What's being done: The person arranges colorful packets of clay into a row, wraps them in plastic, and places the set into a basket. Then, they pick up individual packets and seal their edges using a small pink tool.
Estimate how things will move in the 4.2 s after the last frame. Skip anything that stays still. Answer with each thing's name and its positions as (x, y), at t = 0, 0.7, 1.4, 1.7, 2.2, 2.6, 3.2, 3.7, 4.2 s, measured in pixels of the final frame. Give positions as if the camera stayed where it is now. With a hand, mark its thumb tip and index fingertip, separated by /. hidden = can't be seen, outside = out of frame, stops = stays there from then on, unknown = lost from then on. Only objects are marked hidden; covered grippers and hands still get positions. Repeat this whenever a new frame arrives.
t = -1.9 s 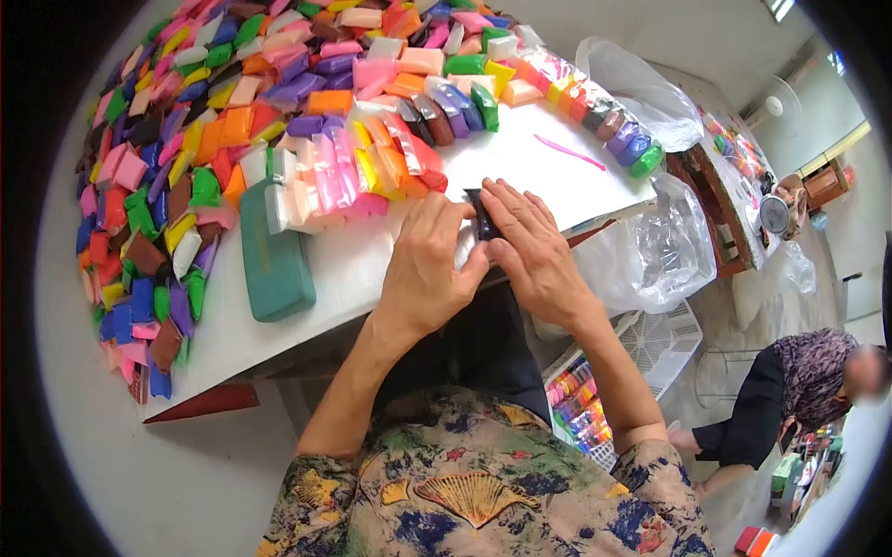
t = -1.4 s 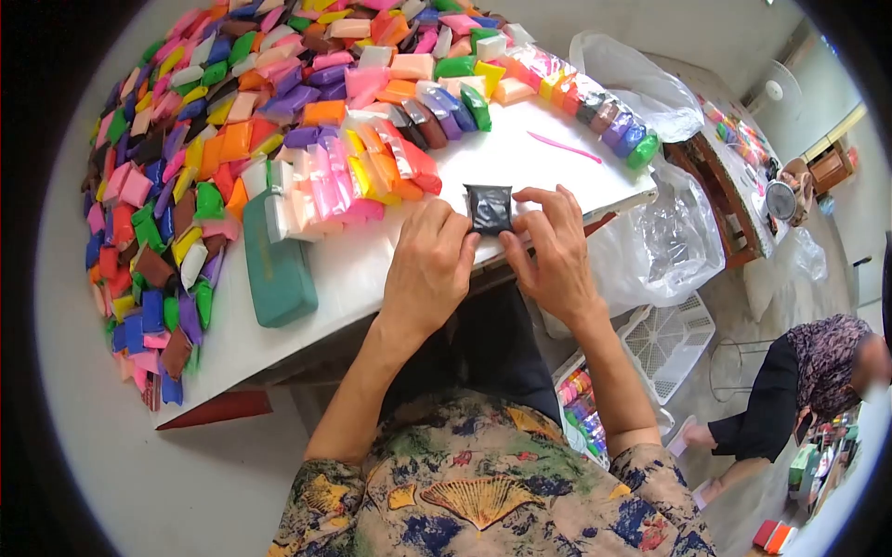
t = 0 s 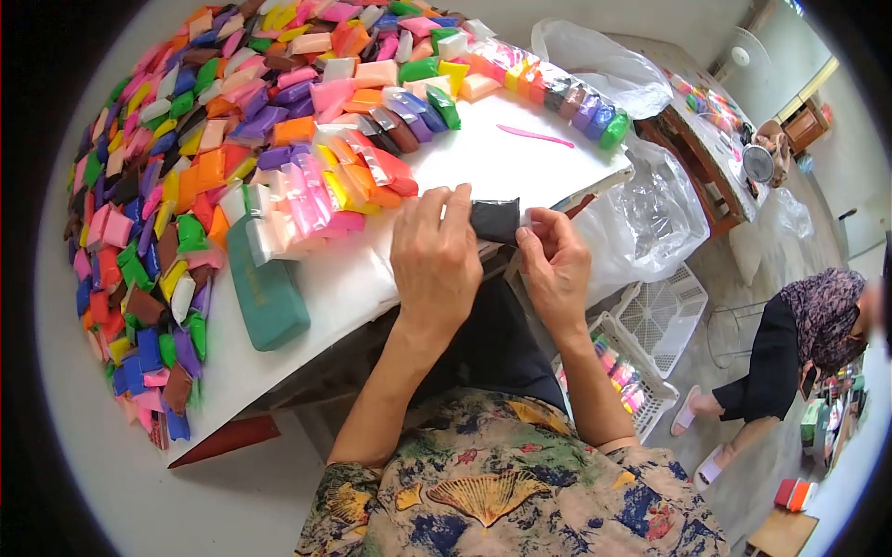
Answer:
black clay packet: (495, 220) (512, 213) (506, 193) (504, 194) (506, 197) (508, 197) (505, 199) (510, 186) (508, 196)
left hand: (463, 218)/(467, 187) (498, 225)/(499, 197) (507, 200)/(501, 187) (524, 201)/(503, 188) (519, 203)/(502, 192) (515, 208)/(504, 195) (504, 228)/(507, 193) (514, 219)/(528, 190) (512, 223)/(519, 190)
right hand: (522, 227)/(526, 215) (545, 221)/(531, 224) (528, 194)/(519, 204) (529, 194)/(519, 207) (531, 196)/(519, 208) (534, 205)/(536, 206) (528, 224)/(526, 213) (540, 214)/(524, 212) (528, 131)/(527, 126)

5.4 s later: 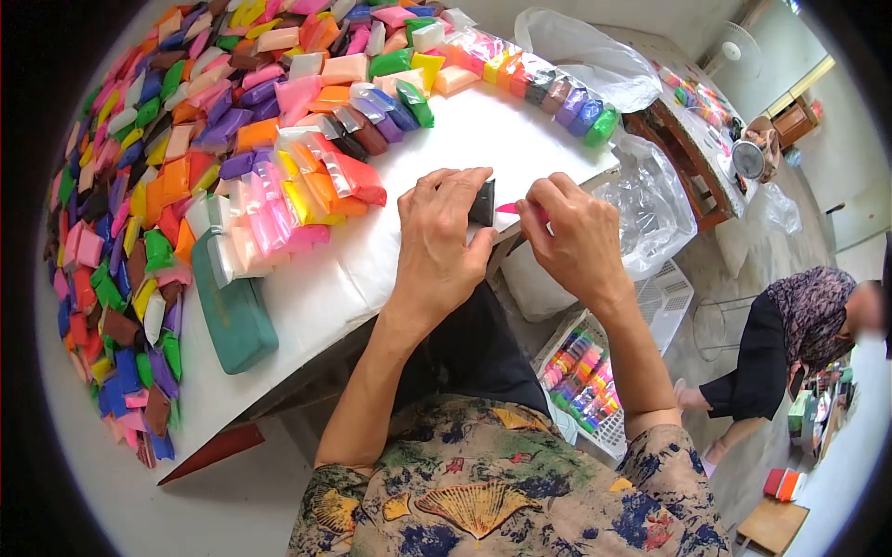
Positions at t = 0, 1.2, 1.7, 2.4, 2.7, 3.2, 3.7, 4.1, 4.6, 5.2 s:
small pink plastic tool: (519, 210) (507, 227) (505, 227) (515, 224) (524, 224) (526, 222) (524, 223) (531, 226) (539, 221) (538, 221)
left hand: (484, 231)/(489, 170) (474, 227)/(477, 171) (474, 228)/(480, 172) (474, 228)/(481, 174) (474, 228)/(482, 175) (469, 234)/(506, 197) (469, 236)/(504, 203) (472, 233)/(510, 205) (468, 234)/(505, 200) (476, 234)/(513, 205)
right hand: (521, 206)/(537, 204) (511, 225)/(525, 222) (507, 224)/(521, 220) (515, 225)/(527, 217) (524, 230)/(538, 220) (529, 227)/(538, 216) (525, 229)/(536, 220) (533, 231)/(543, 220) stops

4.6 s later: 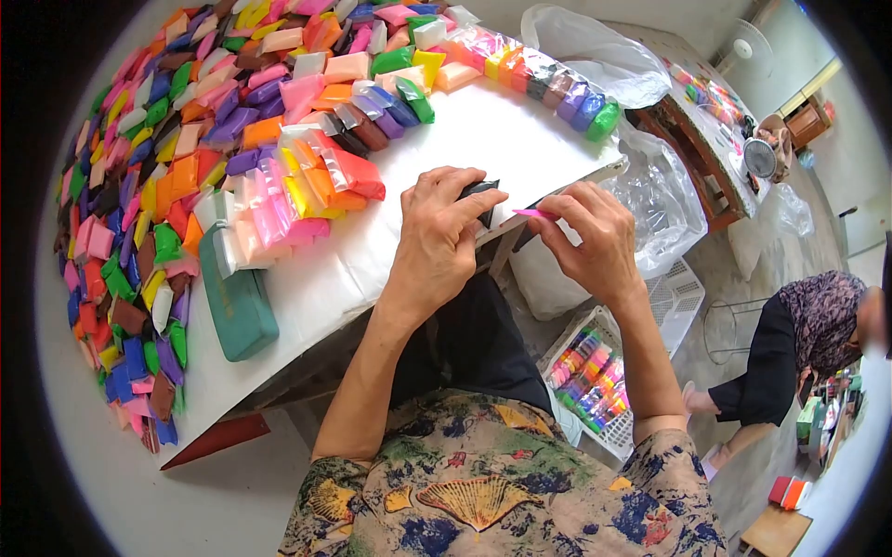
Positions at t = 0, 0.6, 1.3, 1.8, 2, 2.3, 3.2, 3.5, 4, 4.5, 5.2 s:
small pink plastic tool: (535, 214) (534, 214) (533, 216) (526, 212) (521, 215) (513, 219) (502, 223) (501, 227) (498, 226) (501, 226) (494, 231)
left hand: (465, 228)/(500, 194) (471, 228)/(508, 198) (465, 227)/(507, 196) (467, 229)/(499, 196) (467, 227)/(498, 196) (469, 227)/(496, 192) (469, 220)/(477, 202) stops
right hand: (535, 219)/(546, 210) (534, 220)/(546, 212) (532, 222)/(544, 213) (527, 218)/(540, 209) (522, 221)/(536, 213) (518, 226)/(529, 216) (509, 225)/(514, 215) (510, 230)/(513, 223) (507, 225)/(513, 223) (510, 228)/(514, 217) (514, 237)/(519, 232)

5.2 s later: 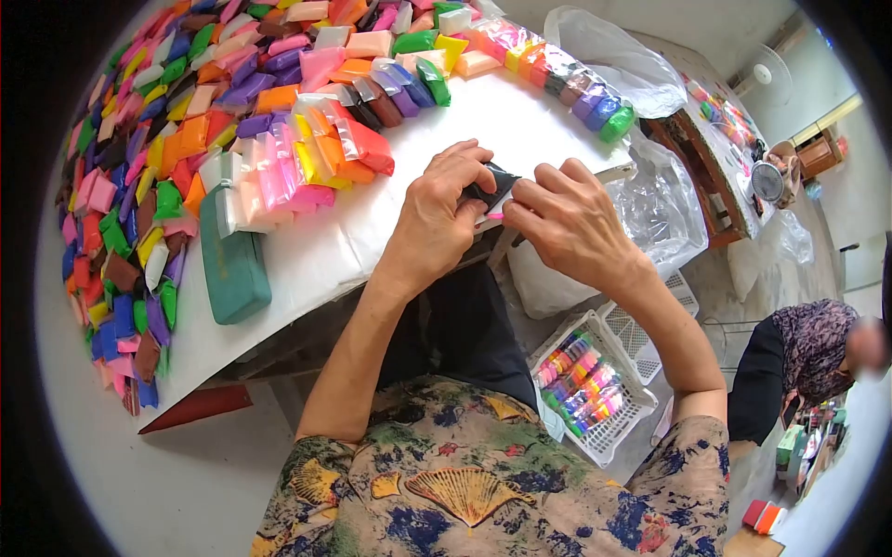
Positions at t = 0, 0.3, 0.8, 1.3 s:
small pink plastic tool: (500, 216) (513, 216) (534, 216) (530, 208)
right hand: (519, 224)/(525, 220) (520, 214)/(522, 211) (541, 220)/(548, 211) (529, 216)/(544, 207)

